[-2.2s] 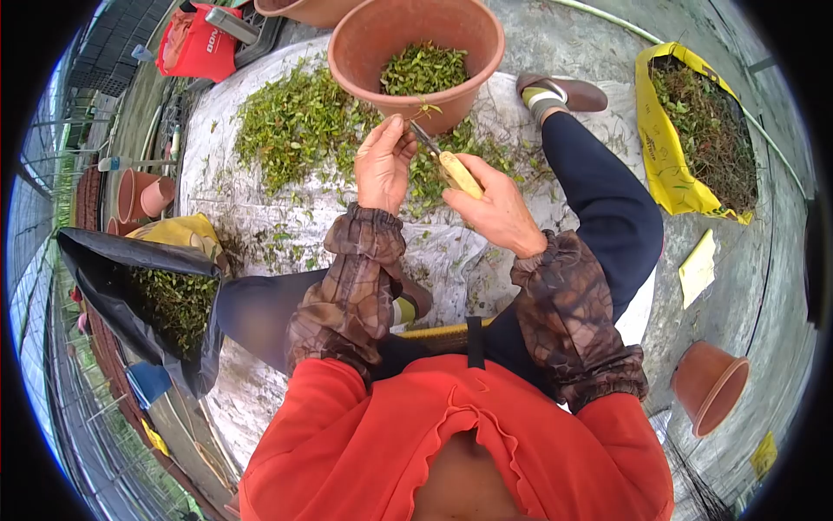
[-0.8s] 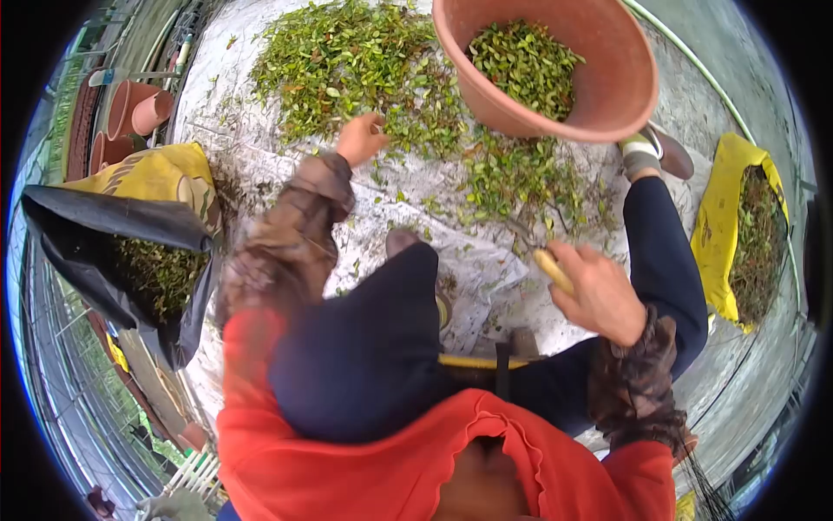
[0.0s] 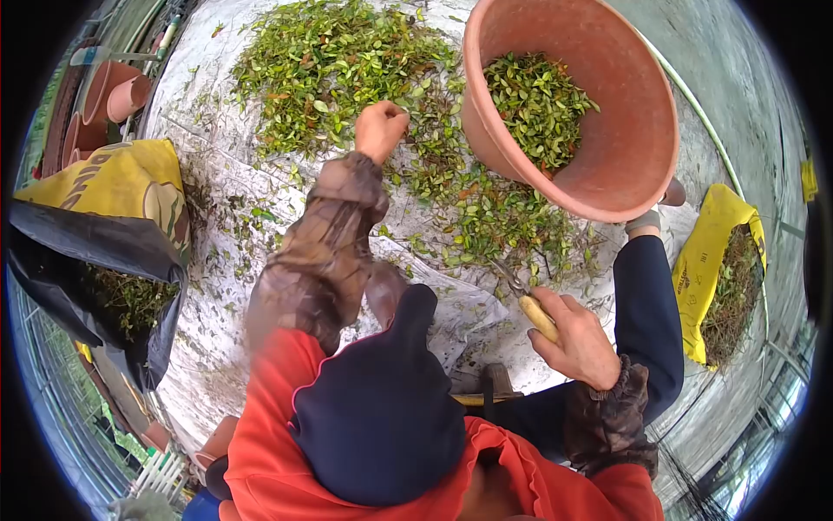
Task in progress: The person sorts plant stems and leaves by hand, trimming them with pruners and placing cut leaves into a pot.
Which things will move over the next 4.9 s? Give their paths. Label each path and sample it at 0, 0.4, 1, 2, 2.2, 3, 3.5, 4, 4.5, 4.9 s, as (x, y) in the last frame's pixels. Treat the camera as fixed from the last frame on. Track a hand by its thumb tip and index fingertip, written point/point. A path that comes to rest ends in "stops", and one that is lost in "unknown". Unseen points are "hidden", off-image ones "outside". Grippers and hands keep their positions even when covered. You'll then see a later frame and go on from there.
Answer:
large terracotta-colored pot of leaves: (566, 104) (566, 104) (590, 92) (585, 113) stops
handful of green leaves: hidden hidden hidden hidden (384, 178) (376, 187) (406, 199) (386, 210) (380, 191) (380, 187)
left hand: (407, 114)/(401, 116) (532, 26)/outside (561, 60)/(549, 47) (391, 178)/(389, 172) (386, 183)/(386, 171) (381, 194)/(384, 182) (421, 208)/(420, 201) (388, 191)/(389, 195) (398, 193)/(395, 193) (398, 191)/(393, 192)

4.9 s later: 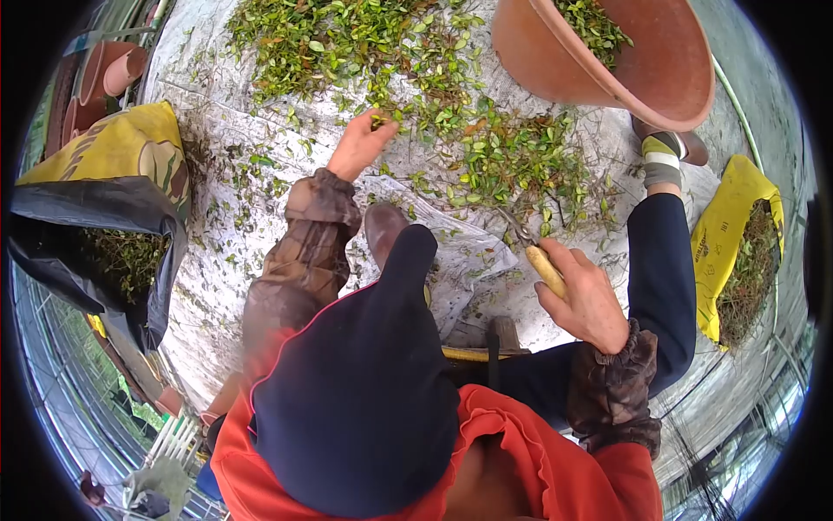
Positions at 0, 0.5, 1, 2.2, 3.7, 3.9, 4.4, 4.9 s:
yellow-handled pruners: (532, 251) (532, 253) (532, 253) (522, 250) (544, 231) stops
handful of green leaves: (379, 121) (359, 140) (359, 147) (324, 140) (435, 120) (409, 120) (451, 155) (390, 140)
left hand: (397, 125)/(393, 127) (364, 123)/(361, 123) (369, 134)/(374, 118) (321, 115)/(325, 116) (447, 129)/(440, 124) (423, 125)/(422, 120) (470, 165)/(469, 163) (393, 121)/(394, 121)
right hand: (547, 288)/(548, 241) (547, 291)/(549, 244) (547, 289)/(548, 244) (533, 285)/(532, 239) (545, 267)/(553, 227) stops

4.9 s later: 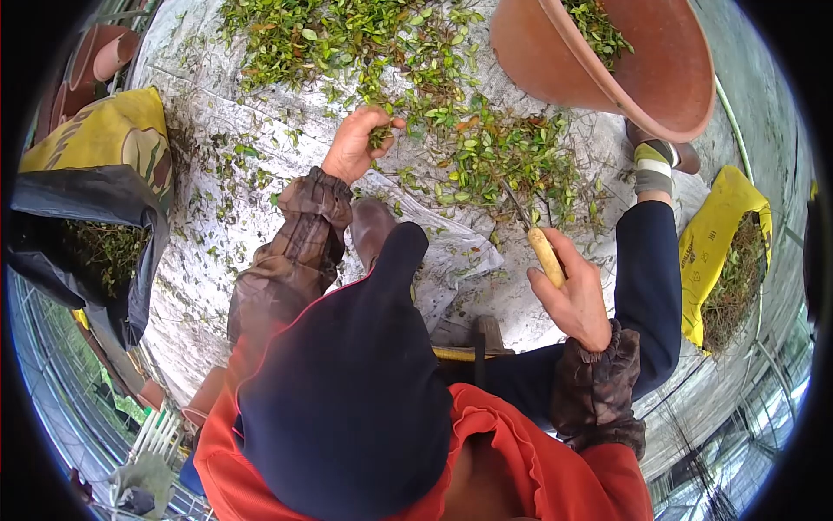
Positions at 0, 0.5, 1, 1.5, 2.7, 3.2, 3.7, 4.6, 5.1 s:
handful of green leaves: (380, 134) (385, 97) (419, 67) (337, 96) (358, 87) (384, 73) (383, 76) (345, 92) (322, 77)
left hand: (385, 115)/(386, 115) (403, 100)/(396, 103) (432, 72)/(425, 70) (361, 88)/(356, 98) (362, 64)/(365, 69) (406, 76)/(403, 80) (407, 77)/(404, 81) (376, 93)/(369, 100) (350, 70)/(344, 77)

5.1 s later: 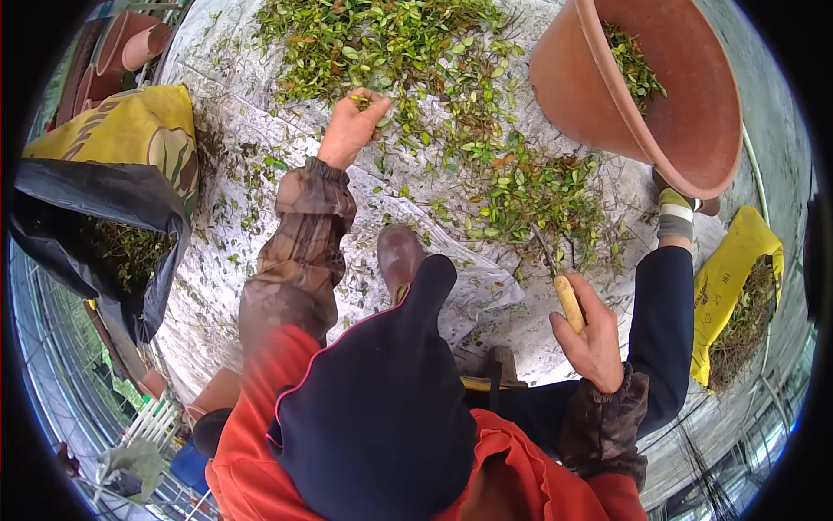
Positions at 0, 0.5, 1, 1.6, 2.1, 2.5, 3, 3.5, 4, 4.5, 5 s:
yellow-handled pruners: hidden (560, 280) (560, 279) (559, 278) (546, 288) (543, 292) (526, 294) (569, 282) (602, 278) (453, 262) (493, 263)
handful of green leaves: (362, 102) (361, 110) (388, 121) (375, 147) (424, 187) (428, 188) (441, 179) hidden hidden hidden hidden
left hand: (392, 97)/(385, 103) (378, 100)/(369, 103) (398, 127)/(394, 118) (389, 138)/(382, 138) (437, 208)/(436, 199) (446, 203)/(446, 199) (460, 193)/(461, 186) unknown

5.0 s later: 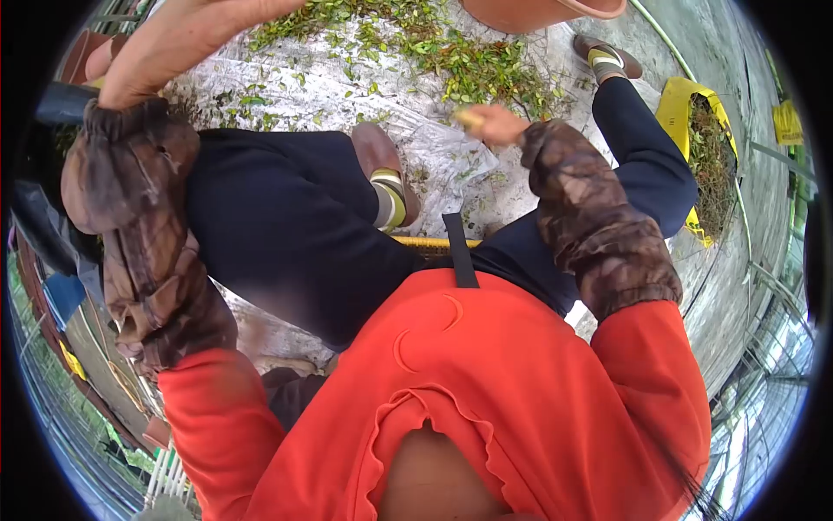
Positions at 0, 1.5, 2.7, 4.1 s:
yellow-handled pruners: (462, 117) (360, 218) (399, 96) (560, 120)
left hand: outside (262, 92)/(277, 28) (180, 131)/(192, 102) (303, 21)/(295, 18)
right hand: (468, 136)/(460, 116) (362, 226)/(355, 219) (396, 112)/(397, 108) (571, 143)/(570, 118)

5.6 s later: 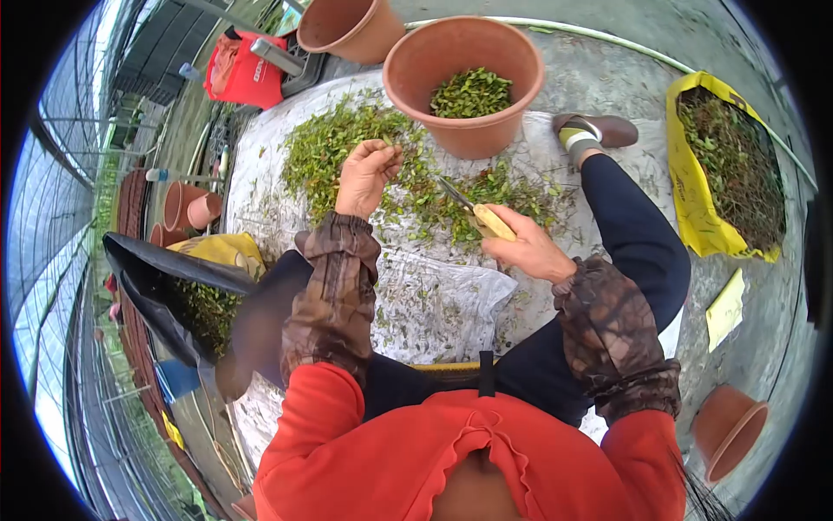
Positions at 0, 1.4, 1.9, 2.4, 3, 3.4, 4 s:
yellow-handled pruners: (479, 214) (470, 205) (463, 223) (470, 232) (472, 238) stops
small bunch of leafy cuttings: hidden hidden hidden (422, 250) (406, 253) (381, 235) (388, 242)
left hand: (386, 149)/(382, 144) (396, 145)/(381, 123) (403, 224)/(404, 212) (420, 239)/(421, 234) (391, 232)/(397, 237) (386, 225)/(386, 233) (384, 238)/(383, 237)
right hand: (485, 244)/(478, 211) (467, 234)/(473, 203) (466, 251)/(470, 224) (476, 264)/(474, 238) stops

